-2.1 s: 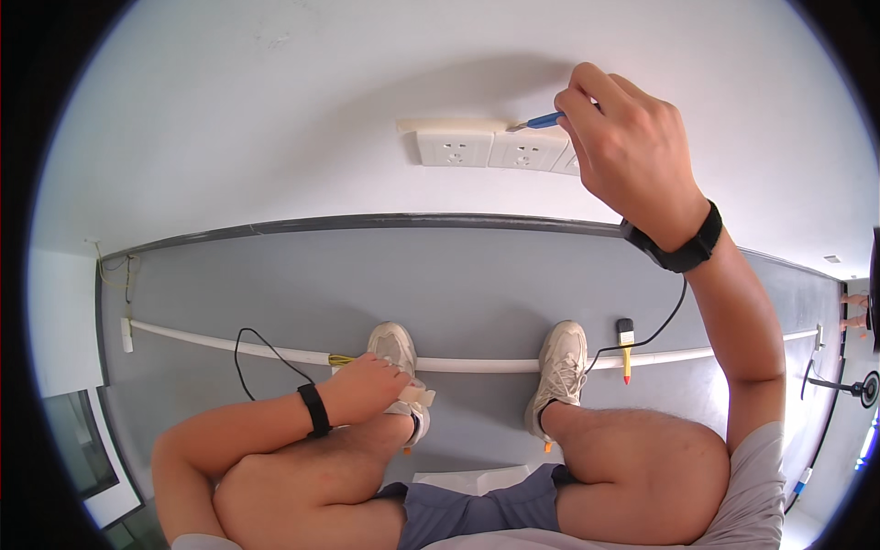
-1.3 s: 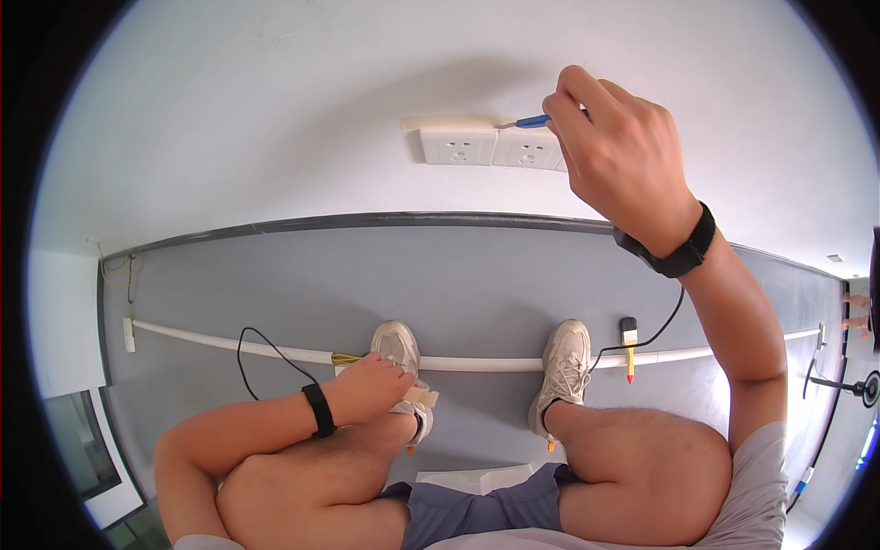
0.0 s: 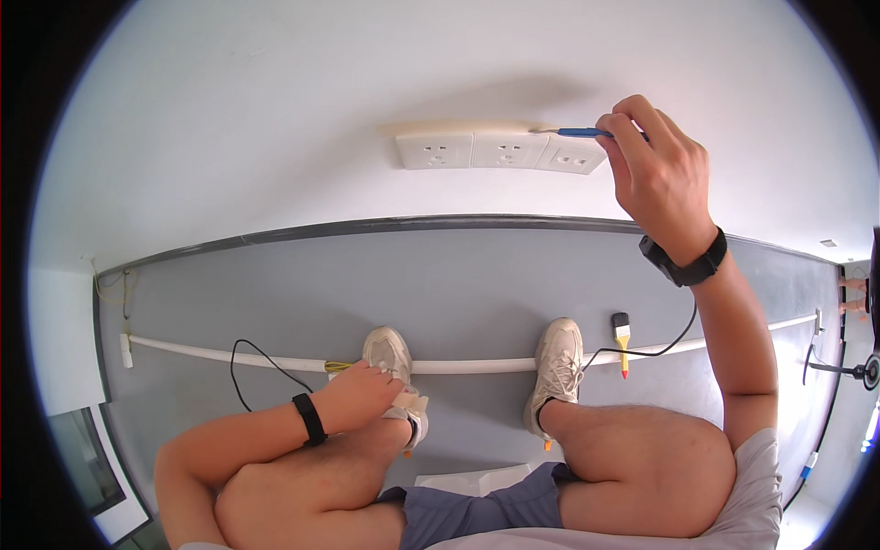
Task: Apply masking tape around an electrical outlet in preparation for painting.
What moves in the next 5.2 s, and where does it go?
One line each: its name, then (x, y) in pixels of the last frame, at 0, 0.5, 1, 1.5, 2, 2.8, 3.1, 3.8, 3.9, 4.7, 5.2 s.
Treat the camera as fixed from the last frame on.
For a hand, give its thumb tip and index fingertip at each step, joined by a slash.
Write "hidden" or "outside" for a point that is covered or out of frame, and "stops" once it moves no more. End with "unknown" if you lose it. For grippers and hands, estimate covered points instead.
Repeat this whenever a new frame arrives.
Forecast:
blue utility knife: (580, 132) (611, 139) (634, 151) (651, 160) (599, 246) (591, 306) (591, 306) (583, 311) (587, 316) (661, 408) hidden
roll of beige masking tape: (408, 401) (407, 400) (405, 401) (401, 400) (388, 389) (373, 242) (361, 199) (413, 280) (441, 298) (503, 345) (518, 350)
left hand: (387, 398)/(390, 391) (386, 398)/(389, 391) (385, 401)/(385, 391) (380, 401)/(387, 384) (378, 395)/(373, 383) (341, 241)/(370, 172) (328, 193)/(370, 130) (401, 258)/(399, 245) (427, 274)/(427, 264) (503, 320)/(529, 310) (532, 341)/(546, 325)
right hand: (609, 132)/(613, 130) (634, 141)/(642, 139) (653, 153)/(661, 152) (667, 165)/(675, 164) (608, 244)/(604, 246) (596, 316)/(593, 313) (595, 317)/(593, 311) (589, 314)/(595, 308) (585, 299)/(591, 290) (594, 285)/(596, 274) (594, 343)/(607, 320)

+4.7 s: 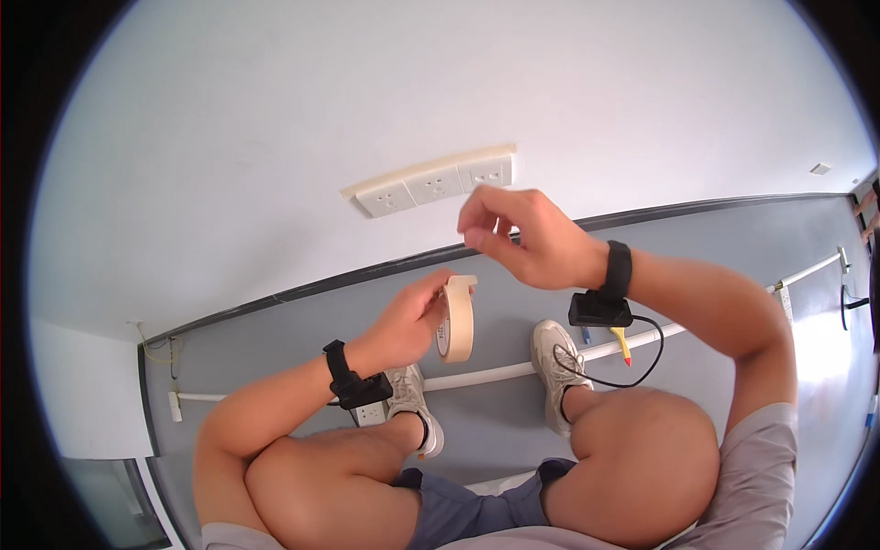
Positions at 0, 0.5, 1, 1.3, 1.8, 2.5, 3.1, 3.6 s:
roll of beige masking tape: (455, 320) (467, 322) (483, 333) (490, 340) (489, 344) (491, 352) stops
left hand: (450, 301)/(470, 290) (474, 311)/(488, 300) (490, 321)/(508, 313) (498, 328)/(511, 322) (493, 334)/(508, 330) (488, 333)/(507, 329) (486, 333)/(502, 323) (490, 325)/(508, 310)
right hand: (472, 240)/(473, 232) (498, 287)/(493, 263) (519, 284)/(515, 259) (525, 305)/(513, 282) (517, 297)/(509, 284) (515, 298)/(506, 290) (520, 290)/(512, 283) (526, 323)/(510, 316)

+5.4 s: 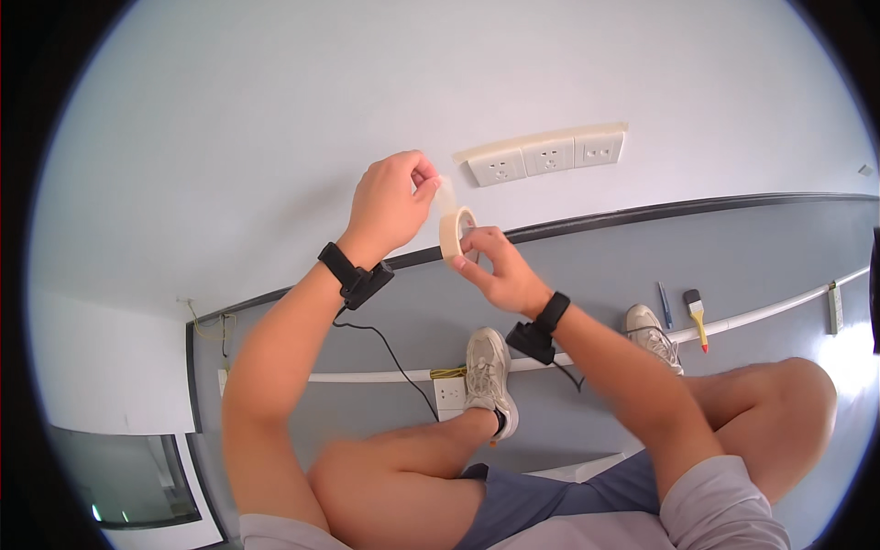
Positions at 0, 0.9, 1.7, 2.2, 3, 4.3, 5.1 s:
roll of beige masking tape: (458, 236) (472, 218) stops
left hand: (435, 178)/(429, 180) (448, 160)/(440, 162) (448, 160)/(439, 165) (449, 158)/(439, 164) (447, 159)/(437, 163) (447, 160)/(437, 165) (446, 159)/(419, 189)
right hand: (458, 261)/(458, 252) (469, 239)/(473, 235) (468, 235)/(474, 233) stops

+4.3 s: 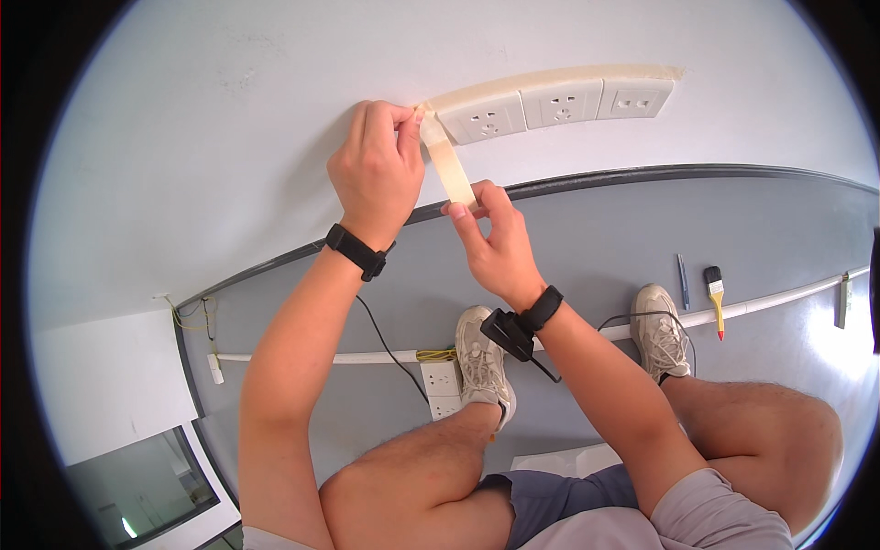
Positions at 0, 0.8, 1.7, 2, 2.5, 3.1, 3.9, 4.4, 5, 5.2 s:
roll of beige masking tape: (454, 179) (455, 180) (463, 170) (464, 169) (461, 171) (465, 176) (470, 182) stops
left hand: (418, 110)/(405, 120) (417, 109)/(381, 154) (443, 110)/(401, 152) (444, 111)/(410, 148) (451, 123)/(414, 156) (433, 105)/(401, 158) (445, 110)/(399, 157) (449, 113)/(405, 157) stops
right hand: (451, 204)/(460, 200) (451, 204)/(461, 203) (458, 189)/(468, 201) (458, 186)/(470, 201) (455, 185)/(470, 203) (463, 193)/(469, 200) (466, 200)/(475, 211) (476, 225)/(480, 211) (473, 217)/(483, 218) (471, 212)/(481, 215)

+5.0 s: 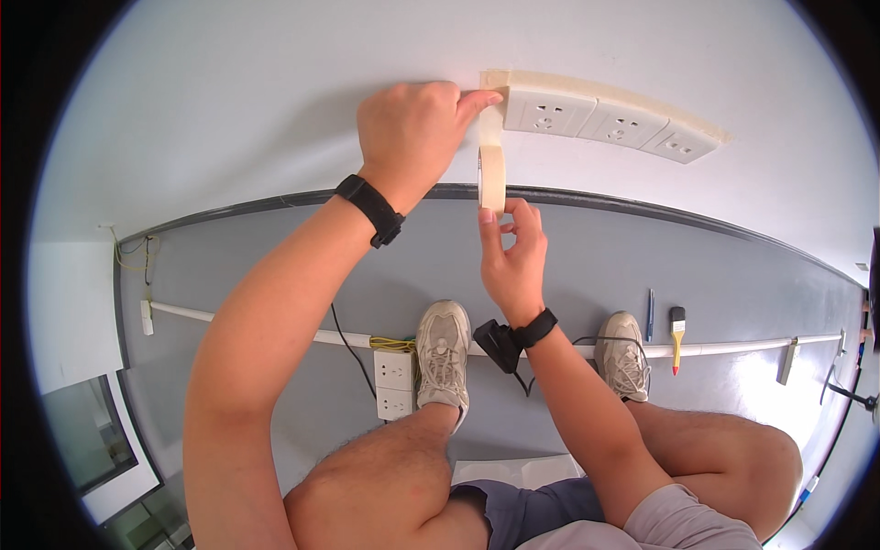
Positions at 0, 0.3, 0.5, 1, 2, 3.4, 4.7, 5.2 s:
left hand: (502, 96)/(437, 125) (501, 98)/(437, 128) (499, 104)/(438, 132) (498, 114)/(444, 136) (467, 136)/(475, 131) (483, 131)/(458, 140) (464, 106)/(415, 142) (446, 162)/(441, 183)
right hand: (484, 206)/(490, 210) (485, 201)/(491, 206) (486, 191)/(492, 200) (483, 187)/(491, 199) (481, 199)/(485, 196) (486, 212)/(493, 194) (525, 238)/(524, 215) (660, 306)/(668, 301)

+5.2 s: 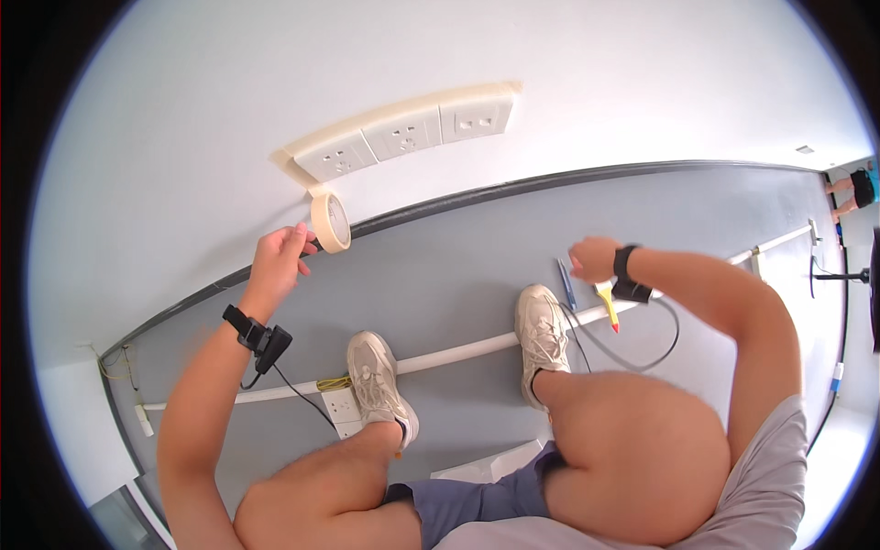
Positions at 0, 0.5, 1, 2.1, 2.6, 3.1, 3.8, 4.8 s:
blue utility knife: (568, 286) (561, 263) (386, 210) (354, 186) (365, 177) (340, 179) stops
left hand: (304, 220)/(313, 237) (313, 229)/(318, 240) (342, 227)/(346, 229) (338, 209)/(352, 216) stops
right hand: (571, 272)/(580, 264) (567, 274)/(570, 266) (410, 210)/(401, 202) (391, 185)/(370, 176) (388, 177)/(404, 168) (373, 172)/(367, 168) (381, 173)/(368, 172) (385, 176)/(375, 172)

